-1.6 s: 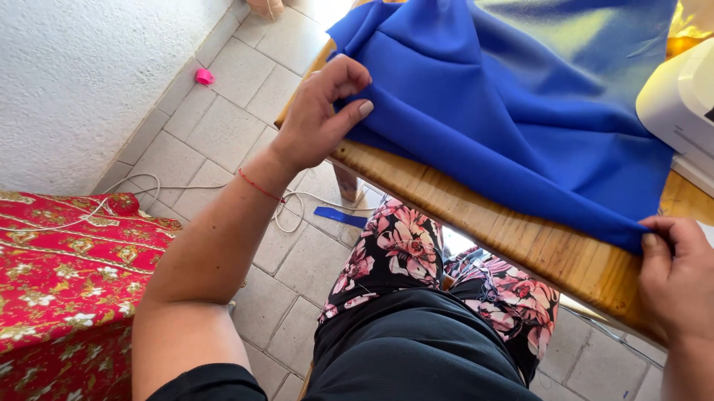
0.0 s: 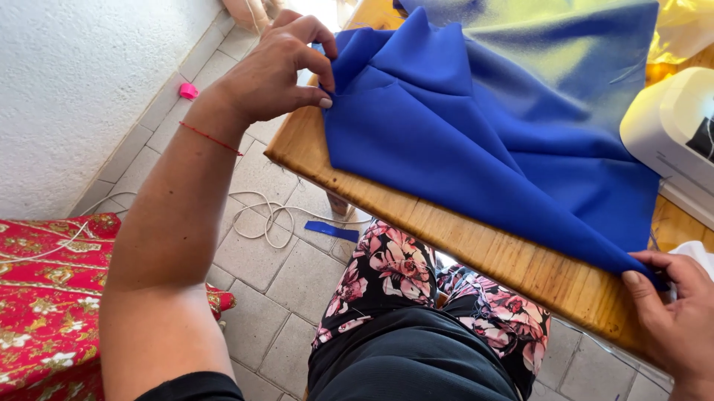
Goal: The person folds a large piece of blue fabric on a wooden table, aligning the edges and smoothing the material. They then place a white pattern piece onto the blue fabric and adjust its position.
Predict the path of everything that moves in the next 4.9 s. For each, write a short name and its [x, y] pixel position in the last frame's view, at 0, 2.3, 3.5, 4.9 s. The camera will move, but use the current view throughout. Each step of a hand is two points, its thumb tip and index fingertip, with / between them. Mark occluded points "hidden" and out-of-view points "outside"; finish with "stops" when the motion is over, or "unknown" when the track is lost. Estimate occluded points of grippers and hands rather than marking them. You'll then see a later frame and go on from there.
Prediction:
large blue fabric: [496, 134] [535, 65] [584, 111] [584, 111]
left hand: [332, 107]/[327, 99] outside [627, 168]/[635, 178] [653, 178]/[643, 176]
right hand: [632, 271]/[634, 257] outside [606, 315]/[594, 311] [581, 324]/[623, 276]

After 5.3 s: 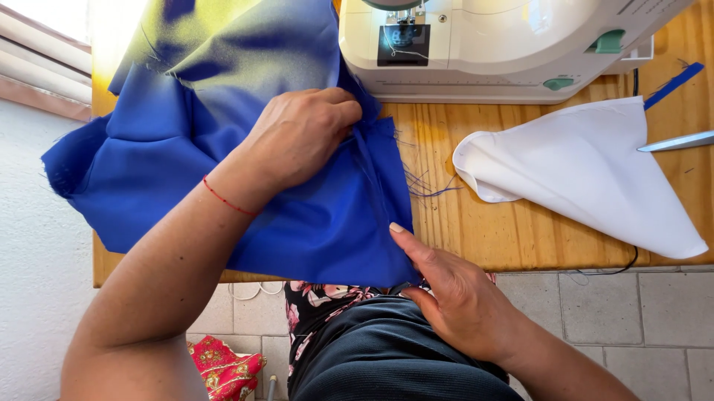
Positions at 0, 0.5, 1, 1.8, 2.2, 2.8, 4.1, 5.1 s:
large blue fabric: [223, 139] [221, 138] [235, 151] [261, 170] [241, 182] [250, 178] [244, 184] [235, 196]
left hand: [346, 126]/[338, 131] [362, 128]/[344, 112] [383, 149]/[377, 103] [215, 184]/[183, 193] [196, 184]/[167, 189] [192, 167]/[190, 175] [253, 298]/[229, 223] [129, 256]/[116, 277]
right hand: [406, 294]/[397, 231] [404, 295]/[409, 237] [404, 301]/[399, 263] [392, 180]/[364, 139] [383, 182]/[338, 147] [387, 182]/[345, 136] [370, 297]/[327, 231] [398, 278]/[412, 254]

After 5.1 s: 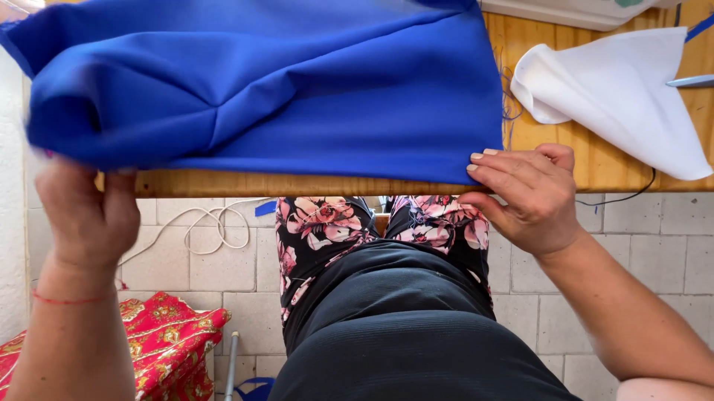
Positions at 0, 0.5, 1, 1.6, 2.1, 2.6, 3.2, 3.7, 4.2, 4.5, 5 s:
large blue fabric: [279, 89] [324, 59] [333, 37] [328, 56] [287, 55] outside [297, 84] [294, 95] [313, 96] [310, 84] [317, 82]
left hand: [120, 160]/[103, 185] [103, 55]/[100, 40] [92, 77]/[81, 56] [53, 62]/[59, 77] [85, 58]/[81, 62] outside [138, 162]/[163, 180] [182, 194]/[190, 181] [172, 223]/[181, 180] [164, 222]/[170, 162] [173, 225]/[174, 161]
right hand: [458, 194]/[472, 171] [520, 121]/[527, 108] [530, 111]/[533, 99] [527, 115]/[533, 102] [510, 107]/[513, 99] unknown

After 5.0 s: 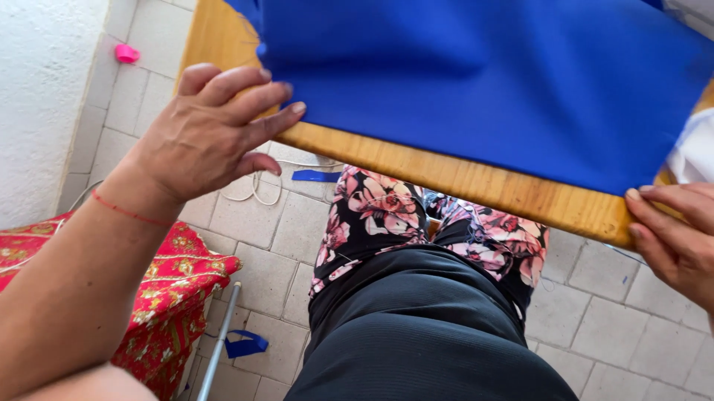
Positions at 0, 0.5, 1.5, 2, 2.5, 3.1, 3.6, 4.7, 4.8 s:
large blue fabric: [469, 72] [454, 64] [460, 71] [452, 80] [444, 72] [451, 73] [455, 82] [460, 87] [458, 87]
left hand: [283, 173]/[301, 109] [293, 182]/[315, 120] [347, 211]/[366, 129] [364, 231]/[389, 148] [354, 222]/[388, 153] [352, 219]/[385, 152] [363, 217]/[386, 152] [371, 216]/[387, 149] [370, 215]/[386, 149]
right hand: [635, 220]/[631, 193] [641, 219]/[637, 196] [641, 214]/[624, 190] [615, 211]/[612, 199] [461, 148]/[435, 154] [455, 144]/[428, 155] [472, 159]/[451, 156] [537, 179]/[518, 169] [543, 180]/[525, 171]

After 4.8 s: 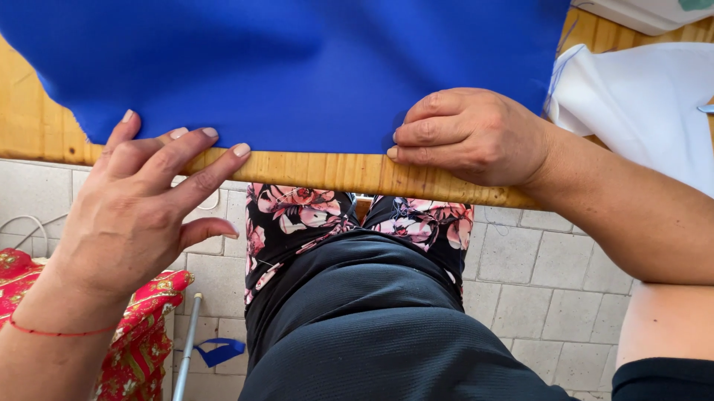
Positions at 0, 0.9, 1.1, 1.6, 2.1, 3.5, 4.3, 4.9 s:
large blue fabric: [296, 67] [313, 66] [317, 63] [331, 60] [347, 57] [303, 20] [227, 44] [227, 45]
left hand: [239, 231]/[240, 152] [238, 227]/[239, 152] [240, 226]/[241, 151] [240, 227]/[236, 150] [231, 225]/[229, 149] [244, 234]/[242, 158] [182, 221]/[155, 146] [169, 222]/[151, 145]
right hand: [411, 160]/[395, 152] [474, 161]/[453, 151] [487, 160]/[466, 150] [507, 161]/[491, 148] [536, 158]/[519, 150] [218, 131]/[210, 130] [210, 154]/[176, 154] [205, 148]/[203, 159]

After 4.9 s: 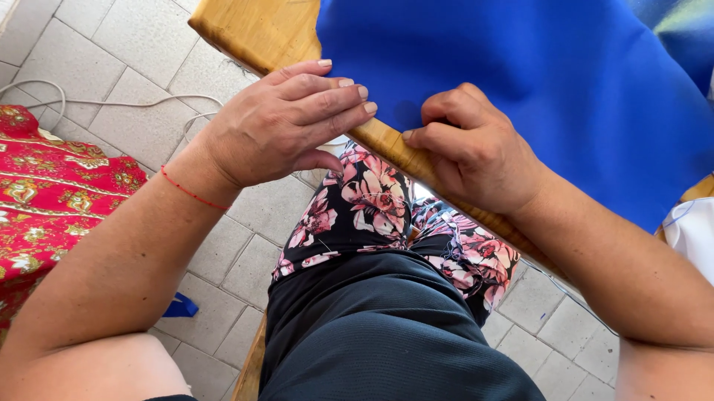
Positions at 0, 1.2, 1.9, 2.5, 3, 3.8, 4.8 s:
large blue fabric: [519, 72] [528, 75] [533, 79] [540, 75] [539, 75] [531, 80] [537, 58]
right hand: [420, 133]/[408, 139] [440, 145]/[439, 156] [447, 158]/[442, 158] [470, 165]/[466, 172] [491, 173]/[486, 182] [535, 195]/[529, 203] [394, 109]/[382, 110]

